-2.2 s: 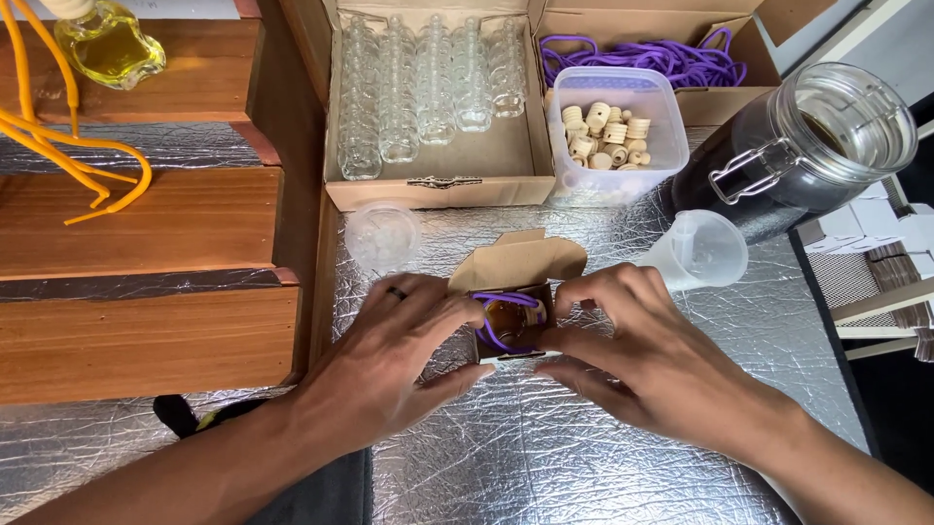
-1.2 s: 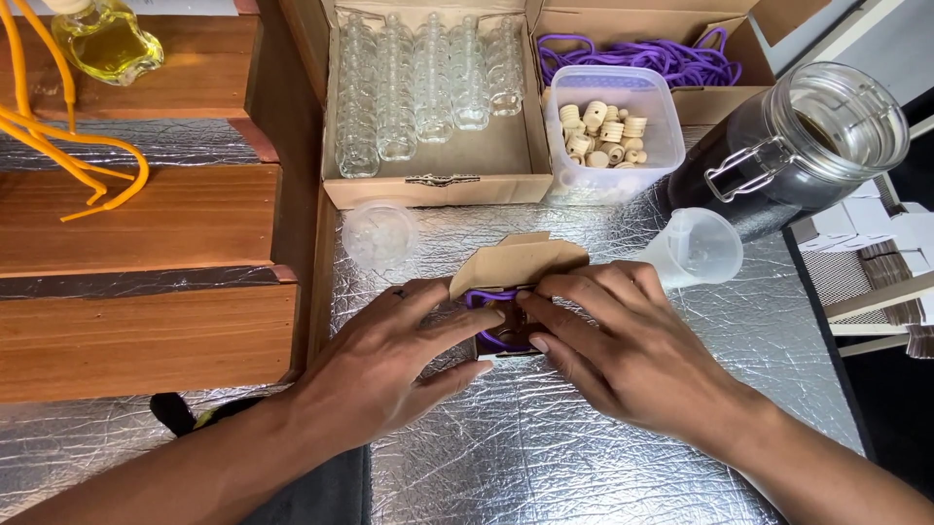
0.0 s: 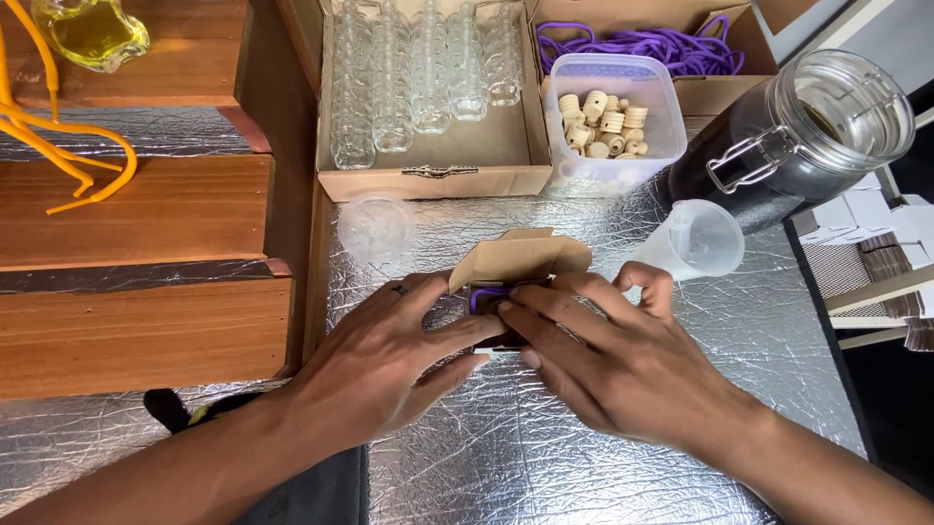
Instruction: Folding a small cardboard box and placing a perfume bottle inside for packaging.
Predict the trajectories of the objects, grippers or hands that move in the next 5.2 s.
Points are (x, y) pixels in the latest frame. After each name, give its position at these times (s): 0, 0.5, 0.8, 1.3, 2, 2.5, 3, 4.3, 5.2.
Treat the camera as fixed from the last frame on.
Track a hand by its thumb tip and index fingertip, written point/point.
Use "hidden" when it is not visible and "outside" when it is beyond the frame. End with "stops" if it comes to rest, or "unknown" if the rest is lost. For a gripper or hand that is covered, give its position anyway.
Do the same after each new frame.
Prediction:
amber perfume bottle with purple cord: (495, 309) (502, 319) (508, 319) (502, 319) (497, 321) (504, 321) (502, 324) stops
left hand: (477, 361)/(510, 319) (481, 366)/(496, 317) (478, 365)/(498, 316) (476, 372)/(501, 328) (474, 371)/(501, 317) (488, 355)/(431, 266) (482, 360)/(473, 302) (484, 375)/(484, 321) (487, 369)/(475, 320)
right hand: (529, 358)/(508, 314) (522, 367)/(509, 316) (588, 335)/(547, 319) (575, 353)/(546, 335) (570, 339)/(558, 314) (583, 336)/(581, 273) (569, 347)/(554, 311) (588, 355)/(572, 332) (584, 328)/(582, 278)

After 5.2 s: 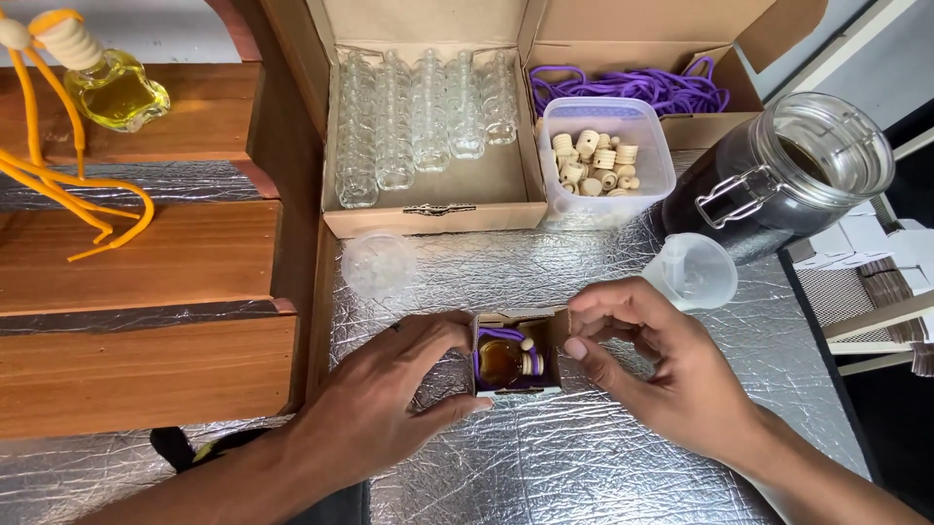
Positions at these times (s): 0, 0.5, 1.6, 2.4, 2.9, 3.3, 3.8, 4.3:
left hand: (485, 402)/(474, 351) (483, 402)/(484, 340) (483, 404)/(480, 350) (484, 405)/(471, 357) (477, 383)/(469, 343) (475, 403)/(475, 352) stops
right hand: (580, 360)/(576, 311) (584, 353)/(560, 324) (538, 410)/(527, 354) (532, 430)/(520, 397) (544, 398)/(533, 352) (544, 408)/(543, 347) (550, 420)/(544, 353) (550, 411)/(544, 356)

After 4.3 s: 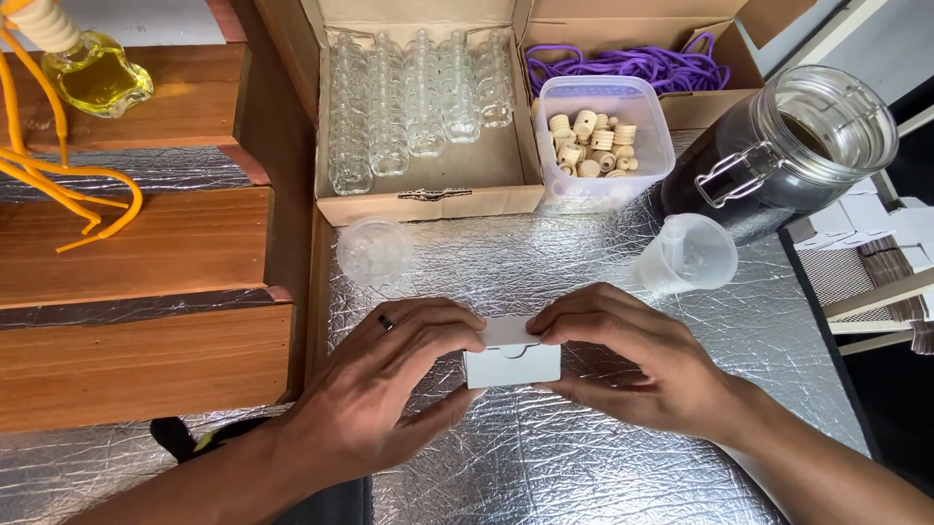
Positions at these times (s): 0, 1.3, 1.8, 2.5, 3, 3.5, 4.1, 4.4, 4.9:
small white cardboard box: (512, 353) (513, 370) (503, 363) (504, 369) (491, 373) (517, 373) (503, 374) (515, 364) (520, 358)
left hand: (476, 391)/(481, 339) (477, 414)/(485, 355) (461, 401)/(463, 337) (466, 410)/(470, 342) (469, 407)/(494, 358) (471, 406)/(480, 344) (486, 416)/(502, 373) (467, 393)/(483, 336) (474, 399)/(492, 342)
right hand: (547, 393)/(540, 338) (532, 403)/(535, 352) (544, 384)/(541, 327) (542, 402)/(543, 335) (525, 402)/(526, 348) (542, 412)/(554, 353) (525, 423)/(534, 371) (537, 400)/(548, 339) (537, 392)/(545, 345)

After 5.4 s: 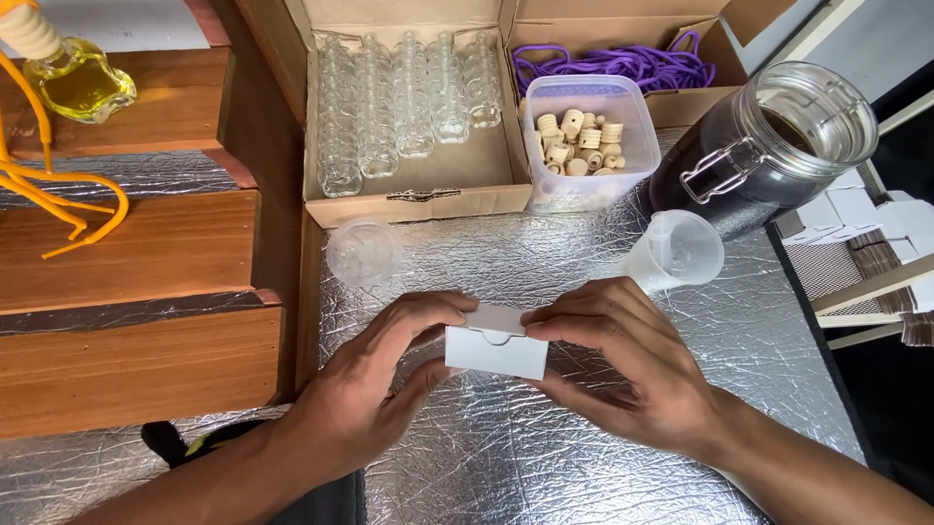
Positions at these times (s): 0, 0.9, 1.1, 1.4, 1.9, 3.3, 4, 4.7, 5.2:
small white cardboard box: (495, 343) (485, 334) (487, 334) (502, 327) (486, 340) (488, 332) (484, 314) (487, 322) (482, 312)
left hand: (448, 361)/(469, 318) (433, 354)/(448, 327) (439, 357)/(446, 333) (454, 358)/(463, 320) (459, 379)/(482, 349) (447, 358)/(464, 341) (453, 351)/(453, 253) (458, 362)/(449, 254) (449, 349)/(442, 248)
right hand: (529, 385)/(536, 331) (537, 366)/(510, 324) (541, 356)/(515, 326) (557, 338)/(522, 303) (536, 343)/(496, 299) (536, 352)/(506, 305) (521, 360)/(514, 249) (524, 360)/(518, 258) (510, 392)/(515, 253)

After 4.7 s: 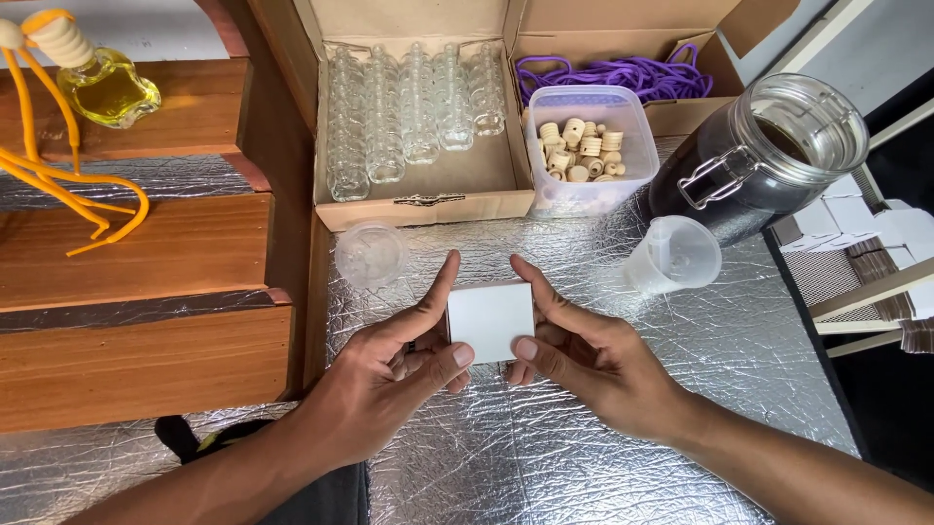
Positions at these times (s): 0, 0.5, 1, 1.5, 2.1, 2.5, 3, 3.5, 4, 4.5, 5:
small white cardboard box: (490, 322) (485, 313) (490, 330) (504, 337) (498, 343) (503, 333) (500, 330) (499, 313) (480, 323) (512, 344) (671, 413)
left hand: (463, 360)/(453, 257) (454, 347)/(447, 250) (448, 336)/(476, 287) (461, 373)/(462, 315) (446, 361)/(458, 326) (452, 371)/(434, 305) (451, 367)/(446, 324) (433, 340)/(450, 279) (460, 355)/(460, 305) (447, 336)/(463, 327) (446, 379)/(484, 361)
right hand: (526, 360)/(520, 261) (512, 391)/(517, 257) (529, 356)/(515, 315) (532, 369)/(533, 305) (527, 371)/(529, 320) (537, 369)/(559, 306) (544, 368)/(560, 316) (545, 354)/(540, 321) (523, 376)/(506, 314) (511, 404)/(521, 326) (665, 470)/(666, 405)

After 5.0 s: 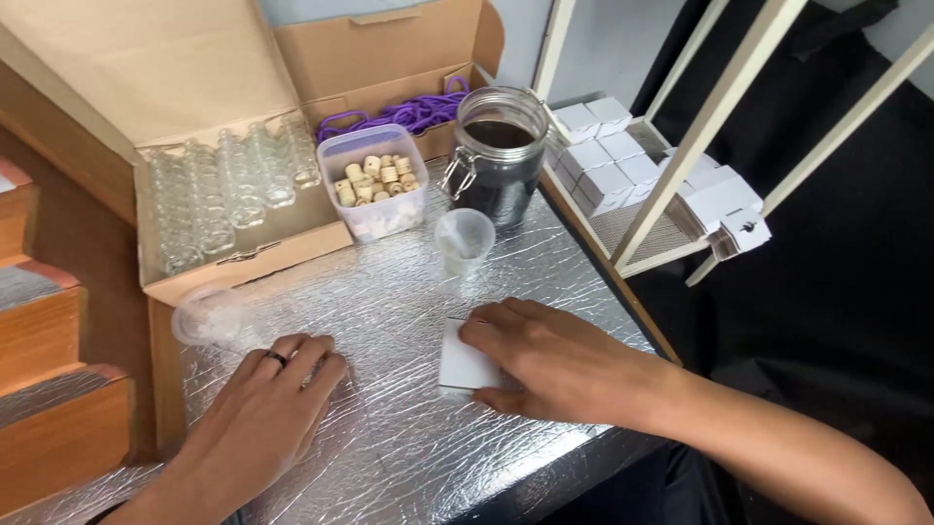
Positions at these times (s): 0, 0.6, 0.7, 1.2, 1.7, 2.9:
small white cardboard box: (471, 357) (731, 214) (706, 178) (596, 140) stops
left hand: (312, 398)/(340, 371) (559, 357)/(597, 333) (560, 354)/(598, 327) (554, 348)/(588, 329) (567, 363)/(583, 328) (564, 363)/(584, 327)
right hand: (479, 403)/(465, 352) (720, 218)/(745, 202) (689, 184)/(716, 173) (579, 142)/(603, 135) stops

